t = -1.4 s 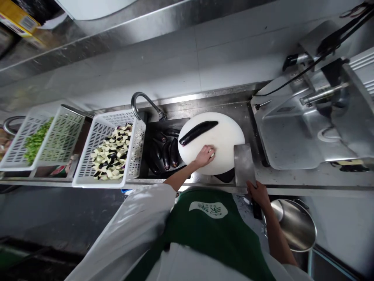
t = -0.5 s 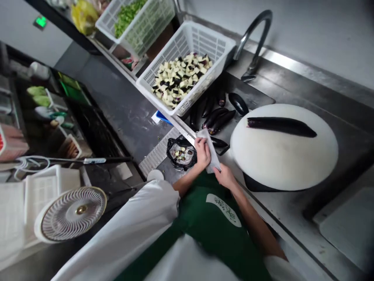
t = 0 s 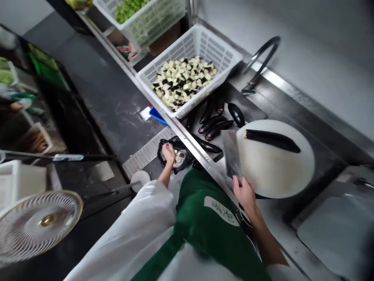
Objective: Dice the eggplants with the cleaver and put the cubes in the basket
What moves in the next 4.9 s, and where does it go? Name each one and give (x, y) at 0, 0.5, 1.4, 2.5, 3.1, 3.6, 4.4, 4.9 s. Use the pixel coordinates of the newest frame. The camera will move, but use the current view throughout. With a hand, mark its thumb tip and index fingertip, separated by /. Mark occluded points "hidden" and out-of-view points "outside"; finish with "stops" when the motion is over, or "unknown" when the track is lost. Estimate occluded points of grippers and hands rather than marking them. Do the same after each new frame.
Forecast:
steel cleaver: (232, 157) (275, 198) (282, 175) (263, 203) (279, 196) (277, 195) (266, 184) (271, 168)
long purple eggplant: (272, 140) (274, 138) (259, 149) (259, 150) (259, 150) (257, 149) (253, 156) (251, 156)
small eggplant tip: hidden hidden hidden (271, 188) (169, 154) hidden hidden hidden
left hand: (171, 144)/(172, 144) (277, 142)/(284, 134) (257, 154)/(267, 155) (265, 191)/(264, 194) (173, 149)/(171, 152) (240, 144)/(245, 140) (261, 157)/(260, 153) (257, 156)/(257, 154)
right hand: (233, 177)/(234, 182) (266, 212)/(262, 214) (276, 192)/(273, 193) (259, 227)/(255, 226) (272, 214)/(269, 216) (268, 214)/(266, 211) (265, 206)/(263, 208) (273, 193)/(272, 198)

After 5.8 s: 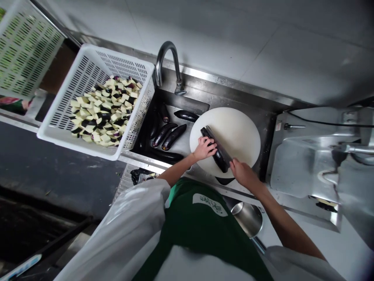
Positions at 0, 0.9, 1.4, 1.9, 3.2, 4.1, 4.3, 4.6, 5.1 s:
steel cleaver: (220, 147) (225, 159) (211, 146) (221, 169) (230, 157) (255, 171) (252, 161) (251, 159) (245, 144)
long purple eggplant: (214, 150) (215, 150) (216, 146) (216, 149) (218, 150) (225, 150) (224, 148) (221, 149) (221, 149)
left hand: (216, 150)/(216, 147) (204, 152)/(204, 147) (207, 145)/(208, 142) (207, 145)/(207, 141) (219, 140)/(219, 136) (219, 158)/(235, 145) (221, 162)/(232, 140) (222, 163)/(232, 143) (224, 163)/(232, 144)
right hand: (230, 164)/(231, 167) (232, 185)/(231, 188) (218, 161)/(218, 164) (242, 215)/(240, 217) (241, 179)/(241, 180) (252, 194)/(249, 196) (247, 179)/(245, 180) (249, 177)/(247, 178) (243, 166)/(241, 167)

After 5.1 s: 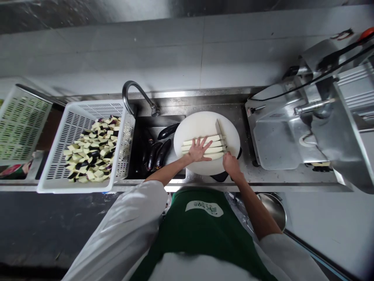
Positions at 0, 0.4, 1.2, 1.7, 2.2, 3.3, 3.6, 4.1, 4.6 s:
steel cleaver: (221, 137) (220, 143) (212, 139) (209, 146) (208, 140) (199, 145) (193, 144) stops
right hand: (227, 156)/(227, 158) (224, 159)/(225, 162) (216, 154)/(216, 157) (214, 162)/(215, 165) (210, 159)/(212, 161) (203, 161)/(204, 163) (197, 162)/(199, 164) stops

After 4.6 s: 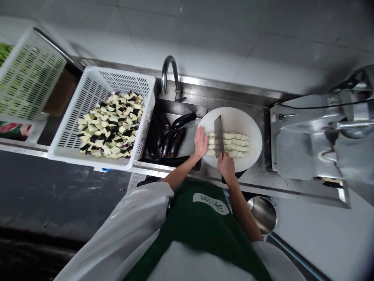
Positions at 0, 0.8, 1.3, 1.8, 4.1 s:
steel cleaver: (219, 138) (217, 135) (266, 149) (260, 167) (258, 169)
long purple eggplant: (227, 144) (227, 144) (227, 144) (232, 145) (222, 132)
left hand: (206, 137)/(203, 127) (207, 141)/(208, 133) (221, 153)/(218, 136) (243, 157)/(245, 139) (206, 153)/(215, 133)
right hand: (220, 154)/(219, 157) (220, 149)/(219, 154) (261, 165)/(261, 172) (256, 178)/(257, 185) (251, 181)/(255, 191)

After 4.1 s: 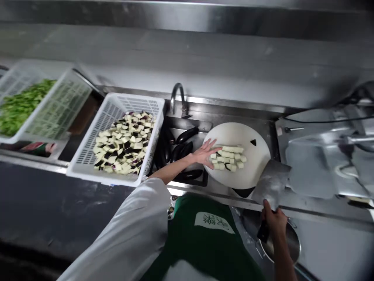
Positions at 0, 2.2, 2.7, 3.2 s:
steel cleaver: (271, 187) (187, 134) (230, 152) (272, 170)
left hand: (214, 169)/(222, 148) (159, 151)/(164, 149) (194, 135)/(194, 136) (199, 137)/(201, 136)
right hand: (264, 200)/(270, 212) (194, 152)/(199, 157) unknown

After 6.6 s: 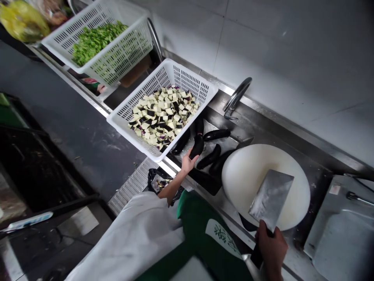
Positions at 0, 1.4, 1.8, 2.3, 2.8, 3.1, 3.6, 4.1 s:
steel cleaver: (271, 201) (290, 220) (284, 221) (277, 201) (280, 203) (270, 201) (268, 195) (270, 188)
curved purple eggplant with stem: (197, 148) (269, 181) (255, 181) (259, 185) (257, 184) (247, 192) (246, 191) (244, 187)
left hand: (199, 155)/(192, 148) (269, 204)/(274, 197) (266, 205)/(267, 196) (262, 190)/(260, 180) (263, 185)/(271, 171) (255, 199)/(268, 191) (258, 196)/(266, 191) (255, 193)/(263, 185)
right hand: (260, 221)/(262, 231) (281, 242)/(277, 240) (279, 251)/(275, 251) (272, 222)/(269, 222) (277, 225)/(273, 223) (269, 236)/(267, 222) (265, 229)/(262, 217) (269, 215)/(264, 211)

